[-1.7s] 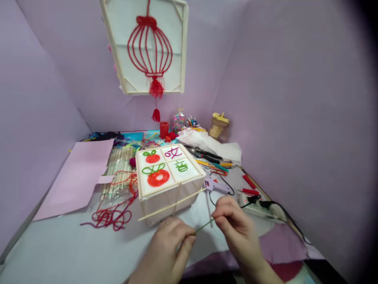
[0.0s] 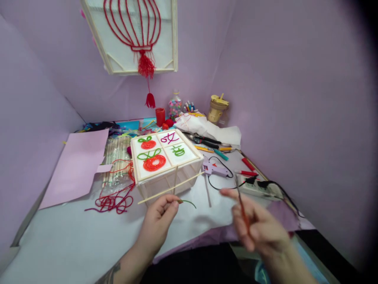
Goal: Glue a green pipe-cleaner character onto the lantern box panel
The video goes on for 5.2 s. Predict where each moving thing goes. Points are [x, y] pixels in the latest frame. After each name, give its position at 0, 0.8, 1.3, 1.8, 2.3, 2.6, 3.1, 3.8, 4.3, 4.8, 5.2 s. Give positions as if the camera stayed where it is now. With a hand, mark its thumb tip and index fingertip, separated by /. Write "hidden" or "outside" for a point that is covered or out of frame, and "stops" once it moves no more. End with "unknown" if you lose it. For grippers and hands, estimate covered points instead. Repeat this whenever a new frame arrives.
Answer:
wood-framed lantern box: [166, 163] [166, 163] [166, 163] [166, 163] [166, 163] [166, 163] [162, 157] [163, 157] stops
orange thread snips: [244, 214] [200, 229] [198, 224] [192, 207] [180, 213] [185, 204] stops
green pipe-cleaner piece: [188, 202] [190, 206] [187, 207] [173, 218] [175, 198] [176, 183] [178, 152] [179, 154] [180, 157] [181, 149] [182, 151]
left hand: [178, 201]/[179, 203] [183, 210]/[187, 210] [182, 212]/[187, 211] [135, 235]/[148, 223] [147, 229]/[158, 222] [138, 219]/[150, 214] [161, 160]/[169, 152] [172, 173]/[169, 155] [161, 173]/[173, 156] [179, 180]/[174, 154] [181, 186]/[173, 156]
right hand: [251, 230]/[222, 193] [197, 212]/[187, 225] [191, 212]/[191, 230] [196, 210]/[191, 200] [184, 220]/[180, 226] [221, 166]/[218, 169] [187, 152]/[188, 157] [183, 155]/[187, 160] [181, 154]/[184, 160] [188, 141]/[185, 152] [195, 144]/[193, 153]

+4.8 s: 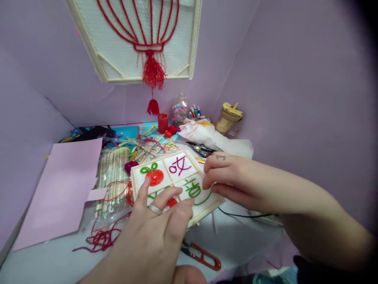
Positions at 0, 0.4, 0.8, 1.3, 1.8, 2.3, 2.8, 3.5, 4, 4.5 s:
left hand: [212, 272]/[193, 204] [215, 282]/[192, 206] [212, 265]/[195, 211] [214, 269]/[191, 211] [210, 258]/[192, 213] [214, 268]/[192, 215] [212, 259]/[193, 212] [217, 271]/[198, 211] [225, 276]/[209, 204] [196, 254]/[180, 212]
right hand: [211, 185]/[206, 198] [221, 190]/[216, 198] [214, 188]/[213, 201] [216, 188]/[210, 196] [206, 186]/[210, 198] [201, 198]/[205, 200] [215, 178]/[212, 189] [223, 192]/[208, 198] unknown

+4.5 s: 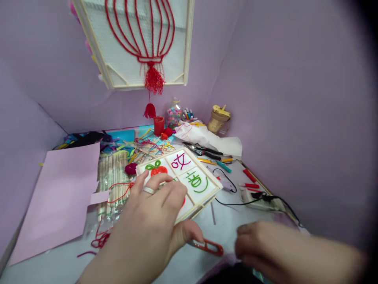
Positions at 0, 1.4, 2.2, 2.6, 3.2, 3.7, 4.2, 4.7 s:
left hand: [205, 223]/[187, 197] [200, 230]/[177, 218] [215, 241]/[191, 208] [225, 261]/[197, 207] [214, 244]/[191, 204] [223, 276]/[189, 196] [224, 283]/[190, 194] outside/[195, 198]
right hand: [244, 252]/[245, 241] [195, 188]/[201, 194] [230, 231]/[232, 243] [221, 197]/[219, 203] [198, 189]/[200, 195] [199, 189]/[201, 194] [199, 190]/[202, 198] [202, 188]/[204, 199]

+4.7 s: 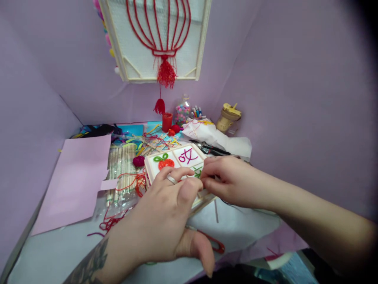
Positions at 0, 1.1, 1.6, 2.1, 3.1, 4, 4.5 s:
orange thread snips: [213, 242] [201, 245] [276, 197] [312, 177] [273, 158] [255, 162] [249, 162]
left hand: [234, 277]/[200, 191] [227, 257]/[202, 187] [222, 260]/[203, 187] [224, 258]/[206, 190] [227, 254]/[206, 193] [234, 250]/[205, 190] [210, 225]/[205, 192]
right hand: [207, 183]/[208, 193] [208, 247]/[202, 247] [282, 213]/[278, 201] [295, 181]/[289, 184] [270, 165]/[262, 155] [238, 176]/[237, 164] [232, 177]/[231, 166]

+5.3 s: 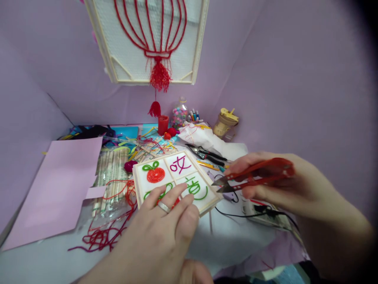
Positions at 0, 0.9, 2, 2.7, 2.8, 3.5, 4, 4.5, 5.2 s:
orange thread snips: [254, 175] [222, 187] [204, 197] [227, 189] [225, 190] [267, 185] [228, 222] [196, 252] [196, 252]
left hand: [197, 242]/[198, 209] outside/[196, 207] outside/[195, 212] outside/[195, 214] outside/[195, 214] [196, 243]/[194, 215] [212, 268]/[191, 212] [224, 275]/[192, 204] [219, 283]/[196, 211]
right hand: [237, 194]/[232, 178] [212, 188]/[216, 200] [207, 194]/[205, 199] [223, 180]/[212, 192] [220, 183]/[211, 192] [247, 191]/[246, 206] [187, 260]/[178, 258] [219, 186]/[214, 190] [203, 193]/[210, 198]

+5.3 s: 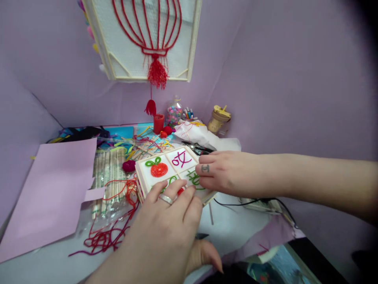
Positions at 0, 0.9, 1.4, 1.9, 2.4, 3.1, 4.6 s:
left hand: [226, 259]/[200, 204] outside/[208, 195] outside/[203, 202] outside/[202, 203] outside/[205, 208] outside/[206, 208] [239, 274]/[205, 200]
right hand: [203, 185]/[208, 189] [216, 167]/[214, 175] [218, 186]/[223, 190] [210, 170]/[209, 178] [209, 177]/[211, 184] stops

